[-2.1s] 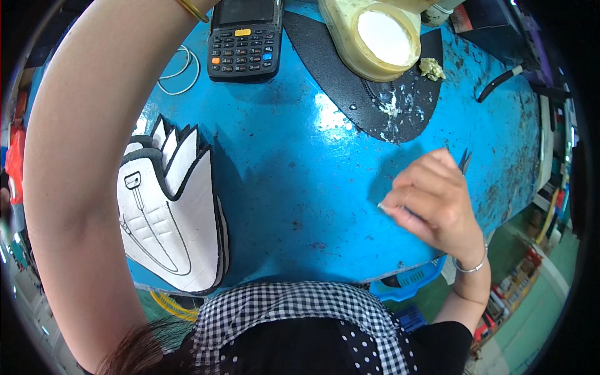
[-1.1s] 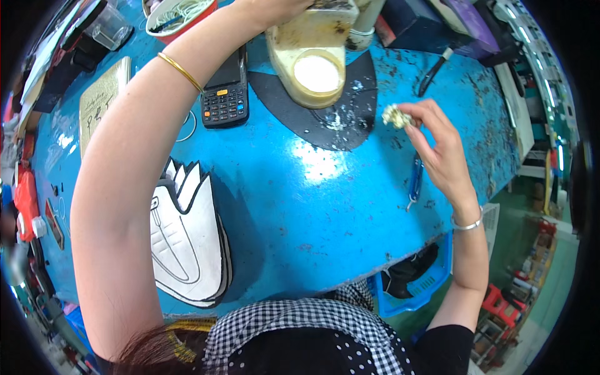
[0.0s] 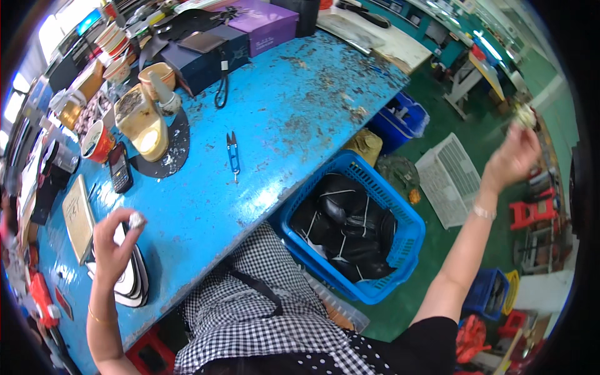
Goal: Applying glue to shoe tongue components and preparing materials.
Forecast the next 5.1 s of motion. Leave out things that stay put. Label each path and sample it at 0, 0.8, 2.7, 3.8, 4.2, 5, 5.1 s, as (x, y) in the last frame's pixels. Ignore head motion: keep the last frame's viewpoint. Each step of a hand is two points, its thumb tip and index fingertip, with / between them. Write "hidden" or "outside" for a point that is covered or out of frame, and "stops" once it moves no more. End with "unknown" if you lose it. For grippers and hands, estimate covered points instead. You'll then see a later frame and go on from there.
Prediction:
white-tipped glue brush: (136, 221) (185, 276) hidden hidden hidden (135, 123) (148, 153)
left hand: (136, 228)/(135, 221) (185, 280)/(184, 275) (120, 116)/(120, 112) (118, 120)/(117, 117) (130, 112)/(122, 98) (149, 141)/(143, 135) (164, 174)/(151, 169)
right hand: (505, 119)/(516, 114) (469, 124)/(465, 132) (170, 126)/(166, 123) (194, 159)/(186, 155) (192, 160)/(188, 159) (215, 162)/(204, 141) (218, 166)/(205, 142)

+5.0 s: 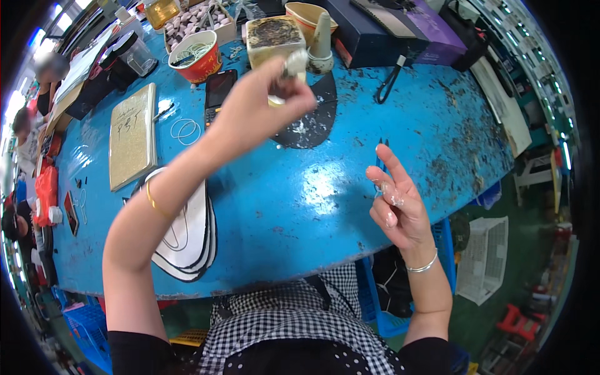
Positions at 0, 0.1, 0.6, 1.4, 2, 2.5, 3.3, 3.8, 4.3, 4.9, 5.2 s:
white-tipped glue brush: (293, 67) (310, 126) (328, 253) (351, 290) (304, 310) (272, 299) (245, 331) (210, 360) outside (127, 361) outside
left hand: (305, 104)/(296, 90) (323, 166)/(308, 151) (345, 270)/(330, 265) (367, 302)/(359, 296) (335, 311)/(310, 314) (287, 301)/(274, 300) (261, 326)/(247, 326) (221, 357)/(211, 363) (173, 374)/outside (119, 349)/(123, 360) outside
right hand: (390, 186)/(375, 146) (397, 197)/(382, 152) (407, 232)/(391, 239) (384, 292)/(377, 286) (398, 315)/(383, 275) (372, 300)/(332, 269) (295, 285)/(253, 286) (213, 324)/(195, 328) (177, 357)/(174, 357) (115, 343)/(121, 346) outside

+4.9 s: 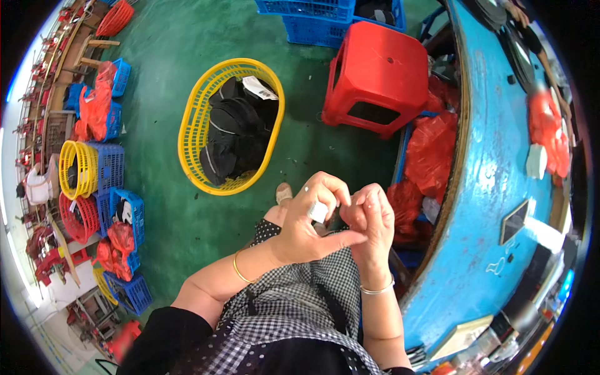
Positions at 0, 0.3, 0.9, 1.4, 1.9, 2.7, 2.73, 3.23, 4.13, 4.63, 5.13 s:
white-tipped glue brush: (318, 213) (251, 300) (66, 269) (40, 234) (47, 243) (48, 265) (50, 270) (89, 326) outside outside outside
left hand: (360, 232)/(328, 215) (294, 293)/(239, 290) (69, 290)/(67, 275) (40, 236)/(39, 236) (44, 239)/(46, 242) (45, 256)/(46, 264) (46, 259)/(47, 268) (83, 316)/(85, 320) outside outside outside
right hand: (369, 192)/(355, 203) (256, 257)/(289, 270) (85, 270)/(84, 267) (55, 230)/(54, 225) (38, 212)/(38, 213) (45, 251)/(46, 253) (46, 254)/(47, 256) (74, 305)/(77, 315) (133, 374)/outside outside outside

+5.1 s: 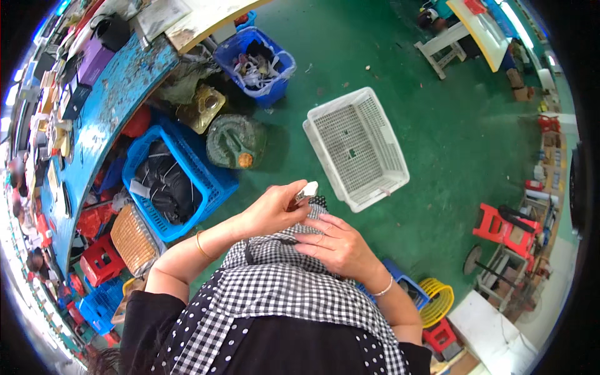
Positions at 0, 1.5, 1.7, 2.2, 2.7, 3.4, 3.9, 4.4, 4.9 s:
lump of dried glue: (367, 67) (367, 67) (367, 67) (367, 67) (367, 67) (370, 76) (380, 89) (395, 61) (332, 28)
white-tipped glue brush: (307, 192) outside outside (341, 9) (335, 41) (335, 49) (345, 27) outside (315, 5)
left hand: (309, 206)/(300, 202) outside outside (351, 14)/(346, 10) (343, 45)/(339, 40) (344, 53)/(339, 50) (354, 29)/(349, 27) outside (324, 3)/(316, 6)
right hand: (315, 250)/(301, 247) (387, 101)/(386, 105) (394, 84)/(393, 87) (394, 73)/(395, 77) (374, 73)/(374, 75) (370, 77)/(372, 80) (383, 93)/(384, 96) (399, 64)/(399, 65) (335, 23)/(335, 24)

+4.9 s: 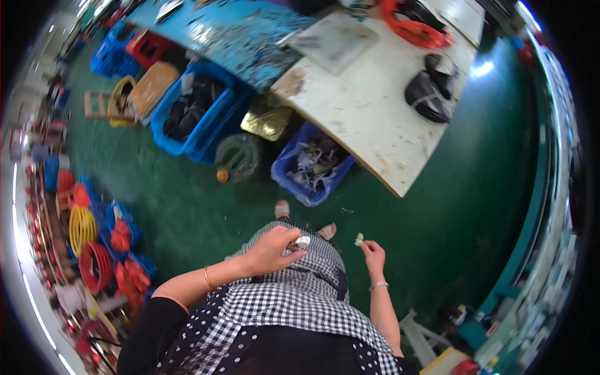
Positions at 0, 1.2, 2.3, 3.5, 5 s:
white-tipped glue brush: (301, 243) (144, 199) (84, 230) (55, 196) (67, 106)
left hand: (305, 254)/(297, 245) (153, 199)/(146, 203) (85, 222)/(81, 229) (56, 190)/(55, 193) (67, 106)/(66, 106)
right hand: (362, 244)/(363, 244) (323, 163)/(324, 161) (87, 224)/(94, 226) (57, 179)/(59, 184) (70, 100)/(71, 102)

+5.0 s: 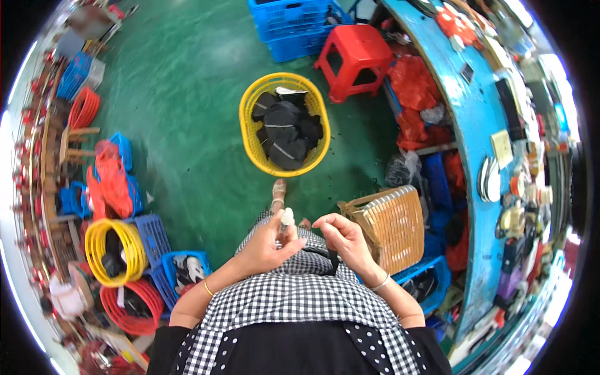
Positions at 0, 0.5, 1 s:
white-tipped glue brush: (286, 220) (383, 171) (438, 209)
left hand: (300, 239)/(290, 232) (383, 180)/(387, 176) (430, 182)/(432, 184)
right hand: (323, 226)/(314, 227) (380, 183)/(373, 174) (433, 210)/(433, 207)

